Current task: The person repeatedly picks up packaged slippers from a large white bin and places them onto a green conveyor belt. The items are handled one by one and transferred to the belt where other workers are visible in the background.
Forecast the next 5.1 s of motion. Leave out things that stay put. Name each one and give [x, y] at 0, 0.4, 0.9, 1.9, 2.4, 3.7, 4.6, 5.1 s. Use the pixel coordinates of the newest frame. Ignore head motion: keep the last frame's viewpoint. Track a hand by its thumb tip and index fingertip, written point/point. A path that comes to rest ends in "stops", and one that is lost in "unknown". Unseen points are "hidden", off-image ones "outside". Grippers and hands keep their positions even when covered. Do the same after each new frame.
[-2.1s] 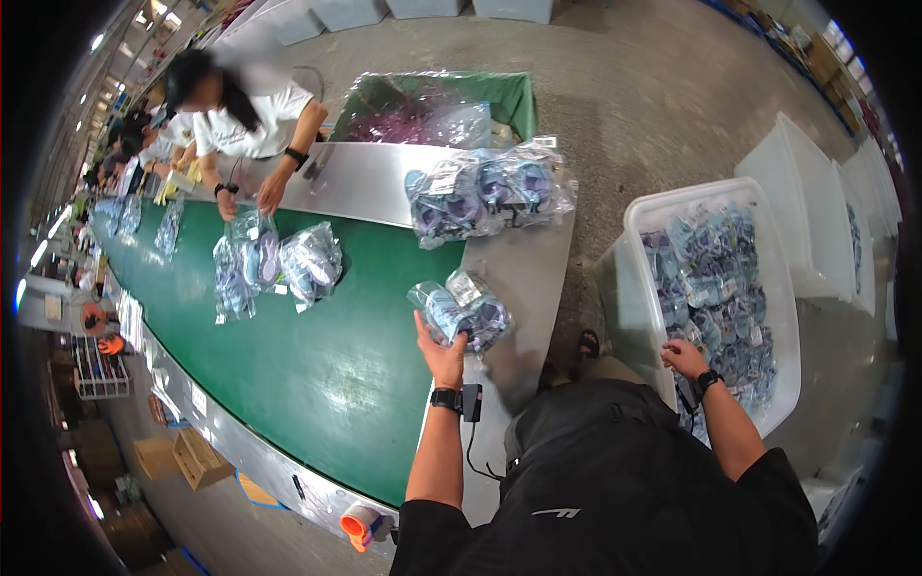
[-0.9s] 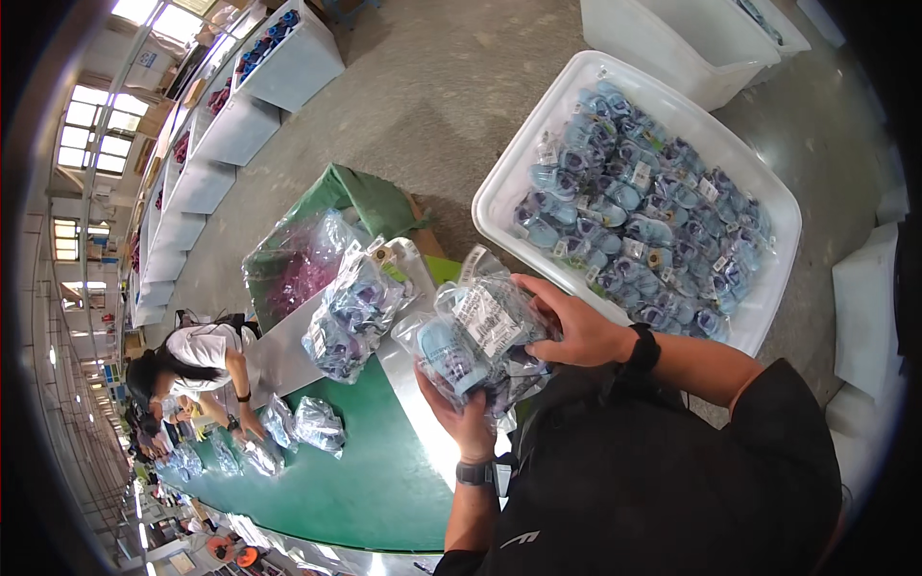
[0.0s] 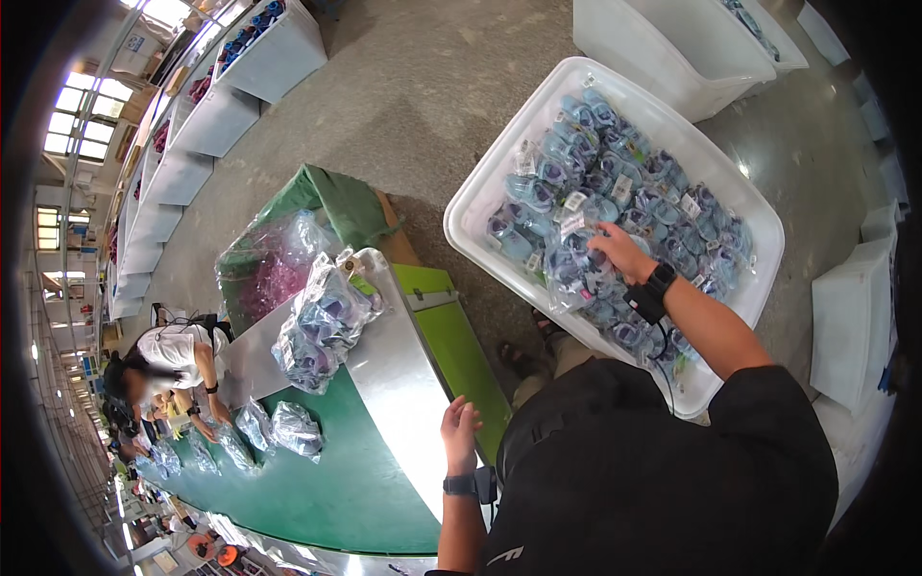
bagged pair of light blue slippers: [579, 259] [549, 237] [551, 245] hidden hidden hidden hidden hidden
bagged pair of light blue slippers: [297, 429] [297, 429] [297, 429] [317, 415] [334, 401] [424, 385] [536, 344] [573, 322]
left hand: [468, 406]/[465, 398] [464, 420]/[461, 414] [464, 433]/[460, 426] [333, 441]/[328, 445] [331, 424]/[330, 432] [410, 406]/[395, 393] [514, 346]/[522, 334] [562, 341]/[571, 333]
right hand: [590, 242]/[589, 229] [555, 209]/[563, 195] [612, 290]/[619, 295] [614, 303]/[615, 302] [607, 305]/[609, 301] [459, 403]/[442, 376] [558, 383]/[537, 333] [595, 343]/[593, 308]

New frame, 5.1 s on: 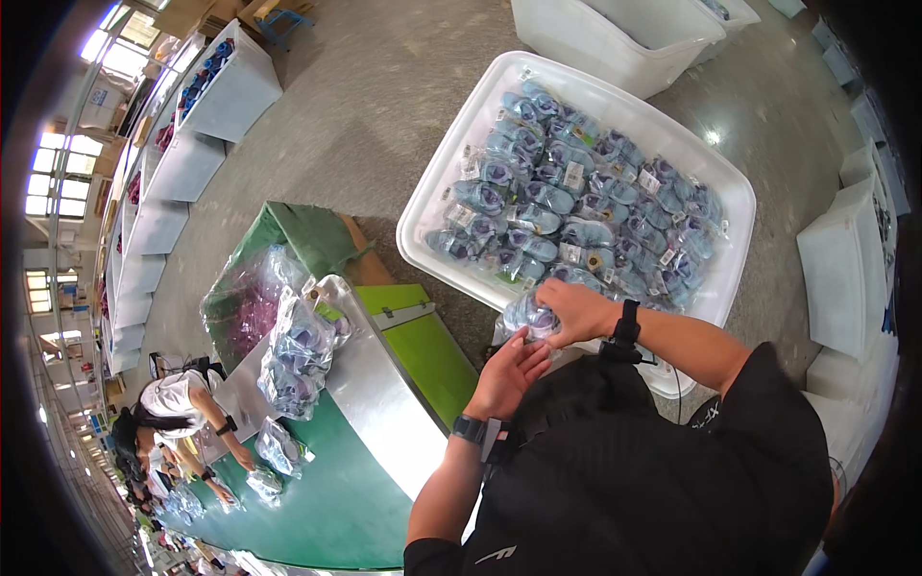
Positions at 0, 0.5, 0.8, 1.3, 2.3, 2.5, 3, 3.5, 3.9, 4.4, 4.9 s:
bagged pair of light blue slippers: [529, 320] [537, 229] [530, 264] [557, 264] hidden hidden hidden hidden hidden hidden hidden
bagged pair of light blue slippers: [281, 448] [281, 448] [281, 448] [281, 448] [311, 423] [314, 426] [365, 435] [379, 428] [458, 364] [548, 258] [566, 254]
left hand: [515, 342]/[527, 331] [422, 403]/[429, 391] [419, 443]/[423, 434] [412, 457]/[414, 451] [304, 441]/[308, 448] [320, 442]/[316, 444] [360, 460]/[353, 458] [369, 452]/[354, 450] [436, 379]/[433, 364] [454, 373]/[457, 362] [439, 445]/[438, 439]
right hand: [552, 338]/[545, 304] [554, 275]/[549, 250] [549, 300]/[538, 271] [591, 300]/[596, 289] [570, 341]/[574, 328] [567, 347]/[571, 333] [552, 351]/[554, 338] [462, 380]/[455, 360] [474, 407]/[437, 389] [566, 286]/[550, 262] [580, 277]/[580, 258]

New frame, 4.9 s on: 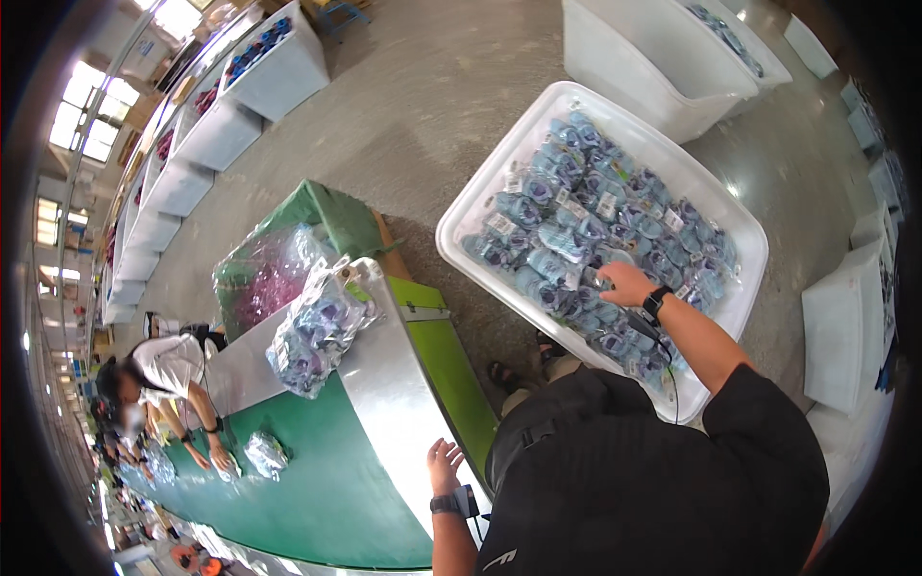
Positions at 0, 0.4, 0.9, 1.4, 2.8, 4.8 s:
bagged pair of light blue slippers: [267, 454] [267, 454] [267, 454] [273, 447] [384, 402] hidden
bagged pair of light blue slippers: [228, 465] [228, 465] [228, 465] [228, 465] [228, 465] [286, 465]
left hand: [443, 443]/[442, 438] [431, 446]/[429, 442] [350, 448]/[348, 448] [281, 450]/[279, 454] [356, 414]/[374, 395] [293, 477]/[289, 484]
right hand: [605, 296]/[606, 278] [616, 317]/[620, 308] [590, 315]/[593, 311] [586, 325]/[586, 312] [435, 421]/[399, 390] [586, 313]/[586, 302]

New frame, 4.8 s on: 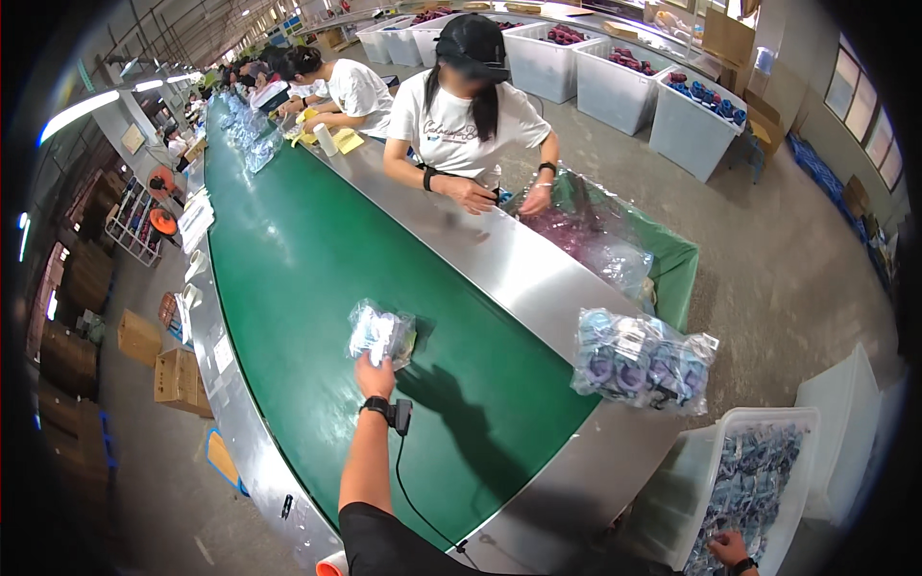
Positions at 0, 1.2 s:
bagged pair of light blue slippers: [382, 334] [488, 420]
left hand: [387, 361]/[368, 355] [479, 435]/[449, 416]
right hand: [712, 544]/[715, 539] [689, 548]/[691, 542]

